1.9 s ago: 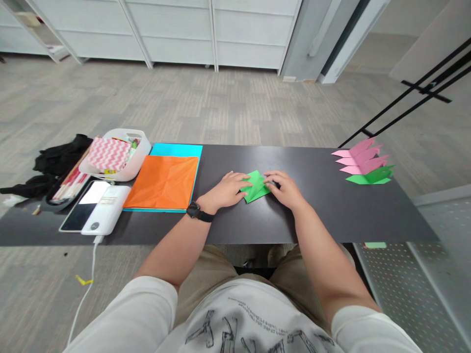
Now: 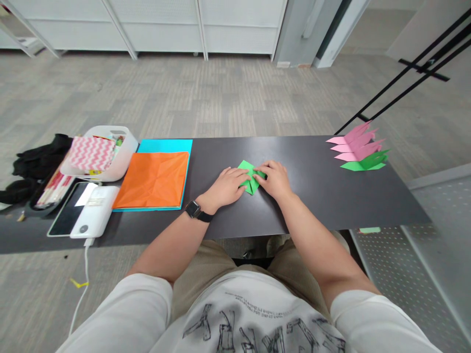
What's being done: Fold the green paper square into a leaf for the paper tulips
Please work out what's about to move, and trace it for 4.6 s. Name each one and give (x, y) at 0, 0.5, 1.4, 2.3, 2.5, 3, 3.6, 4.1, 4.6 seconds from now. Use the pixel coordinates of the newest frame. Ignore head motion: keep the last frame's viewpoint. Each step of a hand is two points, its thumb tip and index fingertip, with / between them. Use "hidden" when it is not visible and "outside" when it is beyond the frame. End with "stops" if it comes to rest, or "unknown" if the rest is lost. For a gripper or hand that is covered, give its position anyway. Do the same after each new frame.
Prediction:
left hand: (244, 186)/(252, 182) (245, 186)/(252, 182) (249, 187)/(251, 183) (251, 192)/(253, 182) (252, 193)/(253, 182) (252, 192)/(254, 181) (250, 189)/(253, 174) (248, 185)/(250, 168) (248, 186)/(250, 169)
right hand: (255, 175)/(253, 172) (253, 188)/(251, 172) (253, 193)/(251, 173) (260, 183)/(254, 181) (261, 180)/(255, 178) (264, 170)/(259, 167) (259, 158)/(254, 156) (250, 176)/(250, 162) (254, 165)/(261, 149)

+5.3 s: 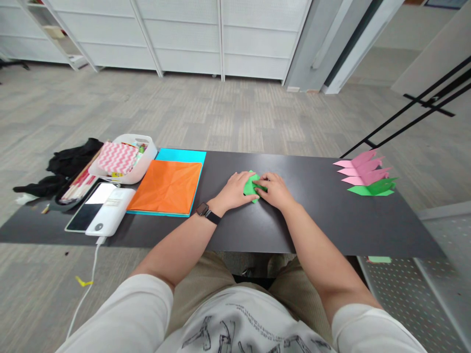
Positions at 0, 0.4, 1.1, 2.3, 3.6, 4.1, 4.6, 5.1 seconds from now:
left hand: (256, 195)/(256, 175) (235, 183)/(243, 178) (239, 187)/(247, 189) (243, 187)/(249, 183) (249, 193)/(251, 187) (249, 195)/(252, 186) (251, 197)/(247, 180) (246, 195)/(251, 196)
right hand: (257, 189)/(252, 184) (262, 187)/(257, 182) (260, 190)/(253, 189) (253, 204)/(248, 195) (256, 190)/(249, 184) (256, 187)/(251, 179) (254, 188)/(251, 184) (254, 188)/(252, 183)

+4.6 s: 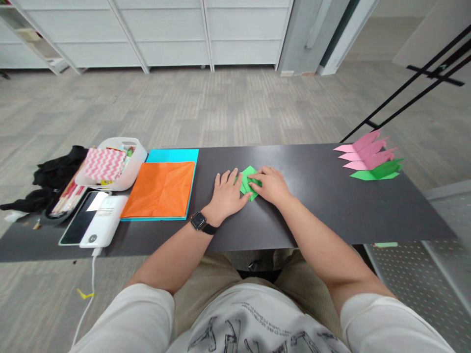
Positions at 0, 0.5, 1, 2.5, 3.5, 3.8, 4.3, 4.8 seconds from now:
left hand: (249, 193)/(244, 175) (244, 192)/(249, 192) (245, 206)/(249, 203) (244, 191)/(246, 184) (244, 193)/(247, 183) (245, 193)/(245, 181) (244, 197)/(247, 186) (247, 206)/(250, 202)

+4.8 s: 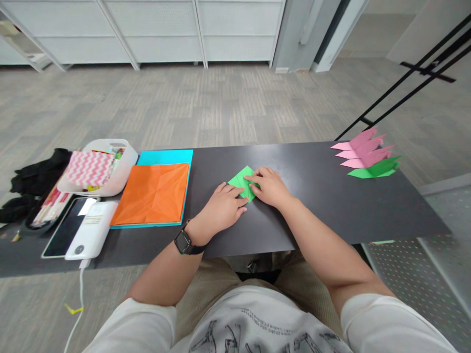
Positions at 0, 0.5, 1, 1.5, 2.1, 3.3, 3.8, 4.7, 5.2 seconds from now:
green origami paper square: (244, 183) (244, 184) (246, 184) (248, 184) (248, 184) (249, 196) (250, 200) (247, 192) (249, 191)
left hand: (245, 208)/(248, 204) (245, 212)/(249, 205) (241, 195)/(244, 187) (245, 193)/(243, 185) (247, 196)/(244, 186) (240, 184)/(245, 184) (238, 193)/(244, 194) (239, 198)/(247, 187) (245, 198)/(247, 187)
right hand: (252, 185)/(244, 179) (249, 187)/(245, 178) (248, 189)/(244, 179) (253, 183)/(245, 175) (254, 181)/(253, 174) (254, 184)/(250, 184) (258, 188)/(250, 190) (254, 190)/(246, 184) (263, 185)/(255, 181)

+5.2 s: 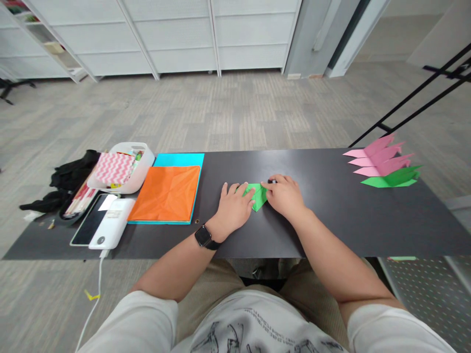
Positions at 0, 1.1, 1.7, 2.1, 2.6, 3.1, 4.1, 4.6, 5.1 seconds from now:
left hand: (252, 202)/(255, 191) (258, 202)/(254, 191) (248, 188)/(248, 186) (247, 184)/(250, 185) (248, 189)/(255, 188) (253, 192)/(251, 189) (257, 200)/(256, 193) (257, 206)/(258, 195) (255, 201)/(255, 202)
right hand: (271, 190)/(263, 186) (271, 186)/(262, 184) (261, 189)/(259, 186) (260, 189)/(255, 185) (259, 190)/(252, 187) (260, 194)/(264, 195) (268, 184)/(261, 183) (266, 200)/(260, 192) (266, 197)/(261, 193)

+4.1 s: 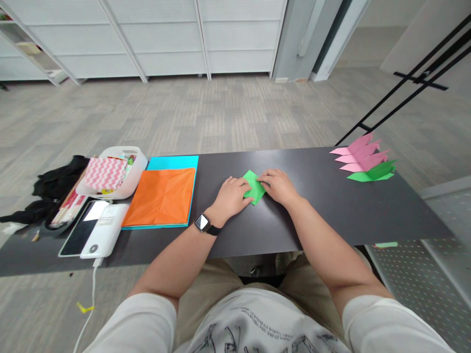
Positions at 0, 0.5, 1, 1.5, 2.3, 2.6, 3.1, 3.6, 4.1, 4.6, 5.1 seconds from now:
green origami paper square: (253, 187) (252, 187) (253, 187) (253, 186) (254, 199) (254, 200) (255, 199) (252, 203) (249, 190) (250, 182) (251, 181)
left hand: (253, 198)/(251, 192) (253, 204)/(253, 193) (251, 199)/(251, 201) (250, 201)/(251, 196) (251, 193)/(256, 189) (247, 194)/(251, 182) (247, 187)/(246, 191) (241, 182)/(243, 181) (231, 177)/(232, 177) (232, 184)/(241, 187) (244, 188)/(242, 191)
right hand: (263, 183)/(255, 183) (261, 198)/(255, 191) (261, 195)/(256, 192) (261, 189)/(259, 192) (258, 193)/(252, 191) (259, 191)/(253, 193) (261, 189)/(257, 190) (259, 193)/(250, 176) (256, 198)/(255, 197) (266, 182)/(261, 183) (264, 180)/(263, 178)

